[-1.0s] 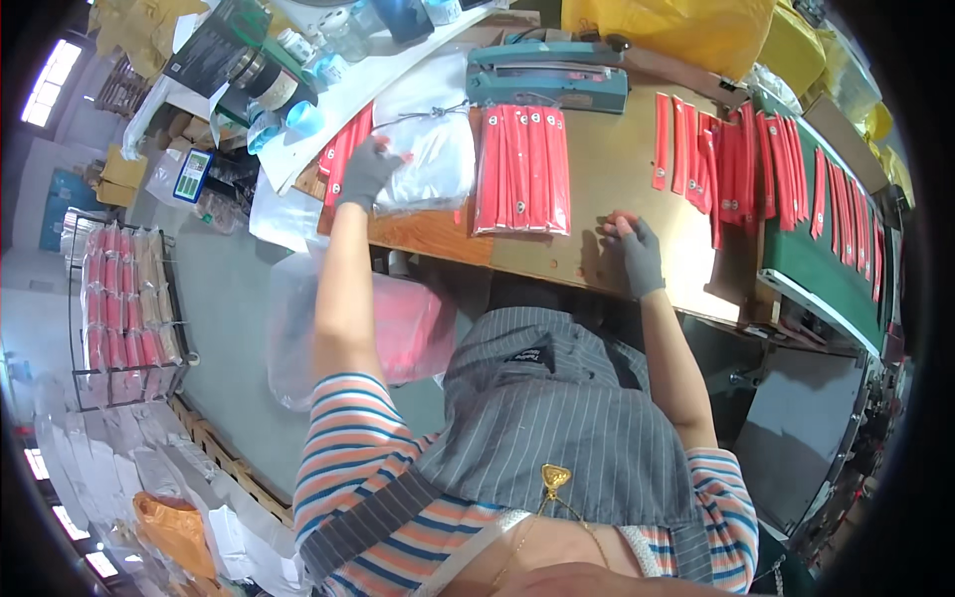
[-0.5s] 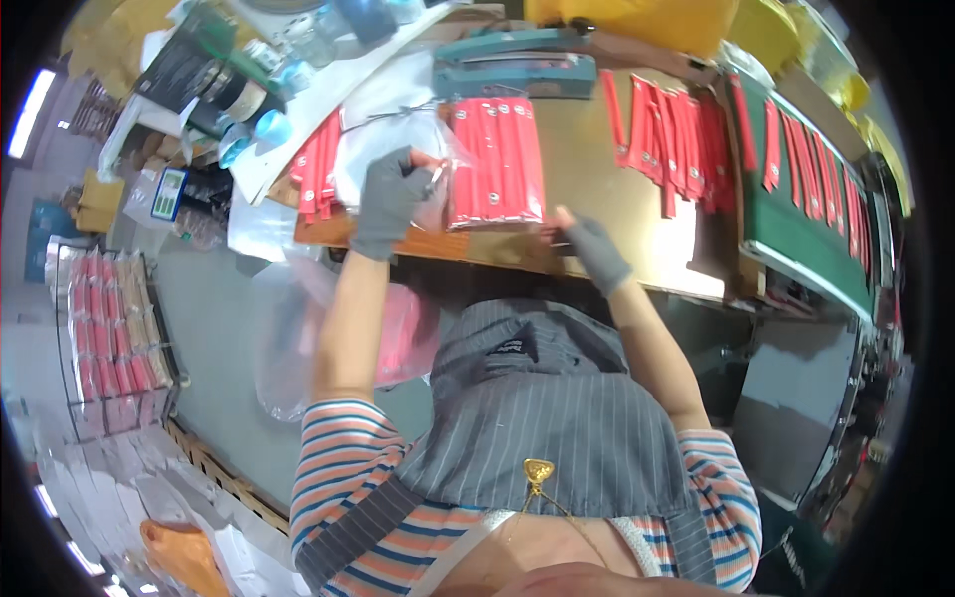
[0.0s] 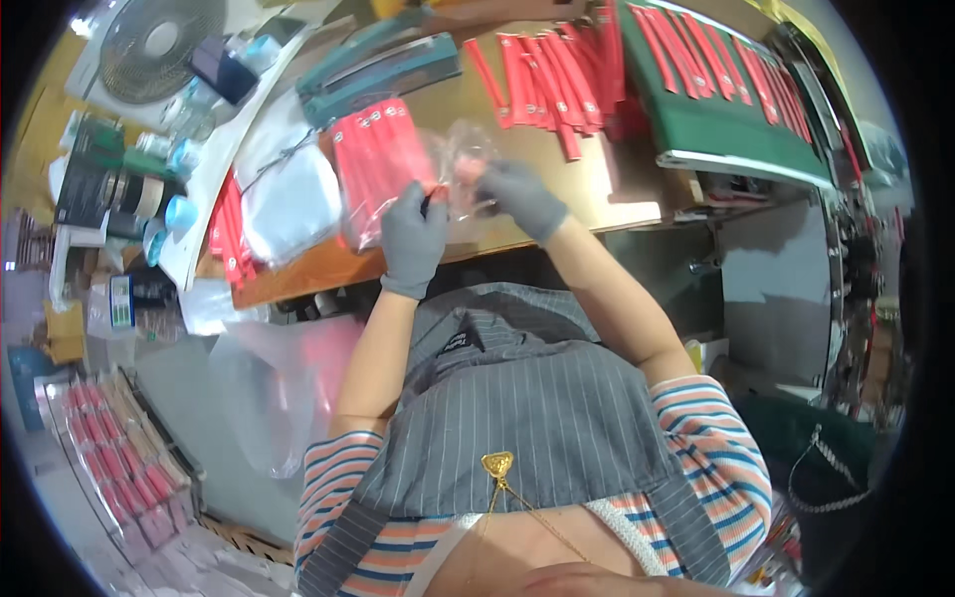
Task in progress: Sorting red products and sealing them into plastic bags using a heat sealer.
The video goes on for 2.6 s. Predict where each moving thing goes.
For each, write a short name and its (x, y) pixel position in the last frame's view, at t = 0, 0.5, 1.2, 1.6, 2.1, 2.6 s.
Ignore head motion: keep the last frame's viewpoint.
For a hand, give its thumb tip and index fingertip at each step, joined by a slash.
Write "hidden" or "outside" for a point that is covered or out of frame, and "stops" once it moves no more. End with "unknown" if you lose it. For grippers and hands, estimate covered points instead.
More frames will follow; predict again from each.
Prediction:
clear plastic bag: (458, 167) (391, 110) (442, 98) (422, 97) stops
bunch of long red packets: (546, 82) (540, 67) (525, 84) (504, 98) stops
left hand: (430, 196)/(430, 195) (394, 116)/(394, 88) (504, 99)/(471, 80) (485, 101)/(452, 80) (482, 99)/(449, 79) (490, 104)/(457, 81)
right hand: (466, 166)/(470, 175) (512, 90)/(539, 68) (569, 102)/(577, 98) (547, 188)/(574, 165) stops

